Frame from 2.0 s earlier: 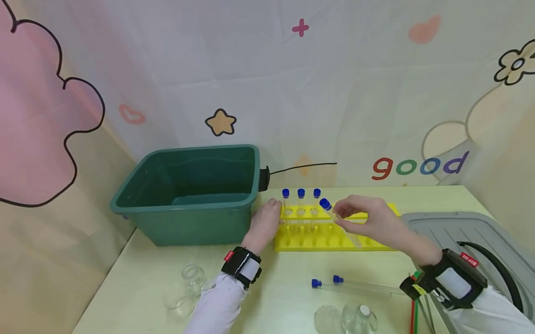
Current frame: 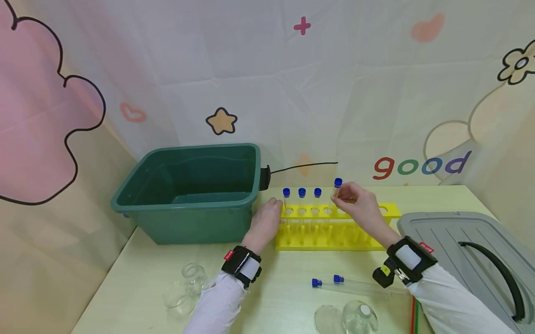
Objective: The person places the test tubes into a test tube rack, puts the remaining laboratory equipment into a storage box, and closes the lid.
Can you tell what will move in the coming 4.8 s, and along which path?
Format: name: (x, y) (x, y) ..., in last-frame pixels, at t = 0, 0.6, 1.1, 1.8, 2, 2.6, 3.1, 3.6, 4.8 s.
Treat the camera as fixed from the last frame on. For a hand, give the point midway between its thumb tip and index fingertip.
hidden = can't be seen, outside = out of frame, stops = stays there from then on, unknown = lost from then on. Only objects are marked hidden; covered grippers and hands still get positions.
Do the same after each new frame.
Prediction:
clear test tube with blue cap: (370, 285) (370, 285) (370, 285) (370, 285) (370, 285) (370, 285) (370, 285) (370, 285) (362, 255)
right hand: (333, 195) (331, 199) (331, 201) (341, 199) (344, 201) (338, 244) (344, 266) (349, 269) (342, 251)

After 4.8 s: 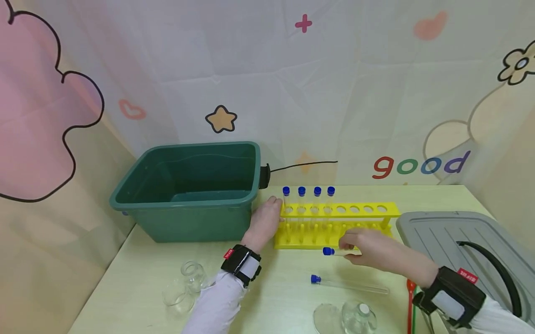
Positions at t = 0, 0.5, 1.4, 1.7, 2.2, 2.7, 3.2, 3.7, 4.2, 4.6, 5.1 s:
clear test tube with blue cap: (361, 254) (361, 231) (350, 189) (350, 192) (349, 197) (347, 204) (345, 207) (343, 209) stops
right hand: (341, 250) (341, 219) (354, 178) (356, 181) (353, 187) (349, 194) (346, 196) (344, 198) (345, 199) (346, 198) (356, 192)

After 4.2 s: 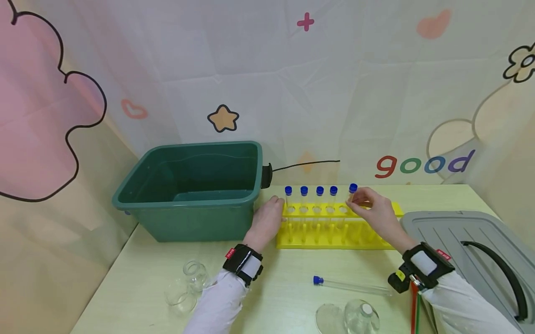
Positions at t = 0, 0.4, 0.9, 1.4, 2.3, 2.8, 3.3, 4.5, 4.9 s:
clear test tube with blue cap: (353, 287) (353, 287) (353, 287) (353, 287) (353, 287) (353, 287) (353, 286) (342, 253) (353, 222)
right hand: (348, 198) (349, 198) (359, 191) (345, 211) (330, 258) (328, 268) (330, 274) (329, 243) (351, 209)

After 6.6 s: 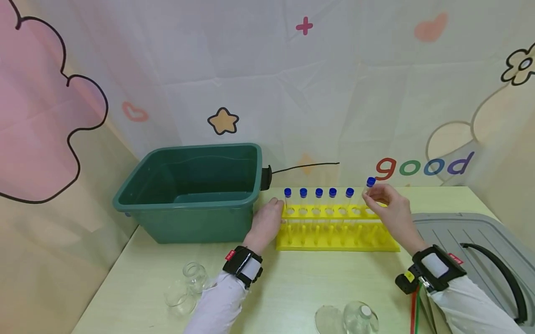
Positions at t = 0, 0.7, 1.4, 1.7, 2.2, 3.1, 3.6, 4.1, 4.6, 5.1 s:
clear test tube with blue cap: (330, 213) (330, 213) (330, 213) (330, 213) (330, 213) (328, 208) (327, 207) (326, 204) (332, 199) (346, 188)
clear test tube with blue cap: (344, 213) (344, 213) (344, 213) (344, 213) (344, 213) (342, 208) (340, 206) (339, 202) (344, 197) (358, 186)
clear test tube with blue cap: (362, 204) (359, 210) (358, 209) (358, 209) (358, 209) (355, 203) (354, 201) (350, 199) (352, 193) (366, 184)
yellow test tube rack: (339, 228) (339, 228) (339, 228) (339, 228) (339, 228) (335, 221) (334, 219) (332, 215) (337, 209) (351, 199)
left hand: (287, 208) (287, 208) (287, 208) (286, 208) (287, 208) (291, 221) (293, 220) (294, 220) (297, 210) (265, 194)
right hand: (363, 192) (360, 199) (363, 200) (365, 207) (354, 226) (352, 217) (344, 214) (336, 213) (343, 205) (357, 195)

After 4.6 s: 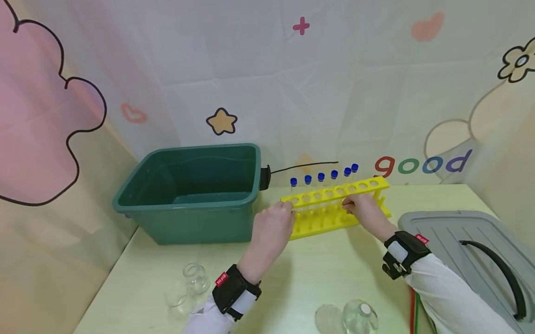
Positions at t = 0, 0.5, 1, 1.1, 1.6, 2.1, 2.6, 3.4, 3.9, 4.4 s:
clear test tube with blue cap: (331, 198) (345, 187) (358, 184) (361, 184) (380, 180) (393, 178) (405, 177) (417, 176) stops
clear test tube with blue cap: (343, 196) (357, 185) (369, 182) (372, 182) (392, 179) (406, 176) (418, 176) (430, 175) stops
clear test tube with blue cap: (351, 192) (365, 182) (377, 179) (381, 179) (401, 176) (415, 174) (427, 174) (440, 173) stops
yellow test tube rack: (336, 208) (350, 198) (363, 194) (366, 194) (385, 191) (398, 189) (410, 188) (423, 189) stops
green plastic storage box: (194, 194) (194, 194) (194, 194) (195, 194) (204, 196) (220, 196) (240, 198) (280, 202) (285, 203) (295, 207)
left hand: (295, 209) (263, 194) (258, 203) (259, 203) (272, 204) (289, 206) (311, 212) (358, 222) (347, 226) (350, 229)
right hand: (342, 204) (356, 194) (368, 190) (371, 190) (389, 186) (402, 184) (412, 183) (424, 184) stops

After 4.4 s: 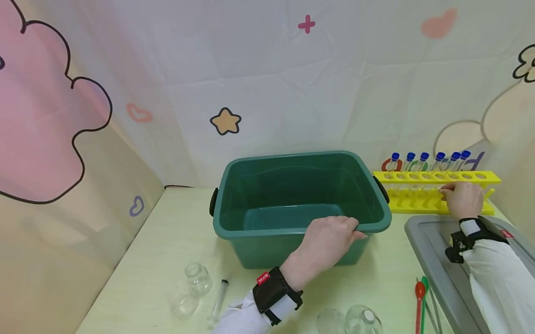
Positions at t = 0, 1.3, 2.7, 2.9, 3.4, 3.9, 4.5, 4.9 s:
green plastic storage box: (298, 209) (318, 213) (323, 219) stops
left hand: (355, 233) (318, 201) (247, 201) (248, 202) (248, 201) (234, 204) (211, 254) (208, 265)

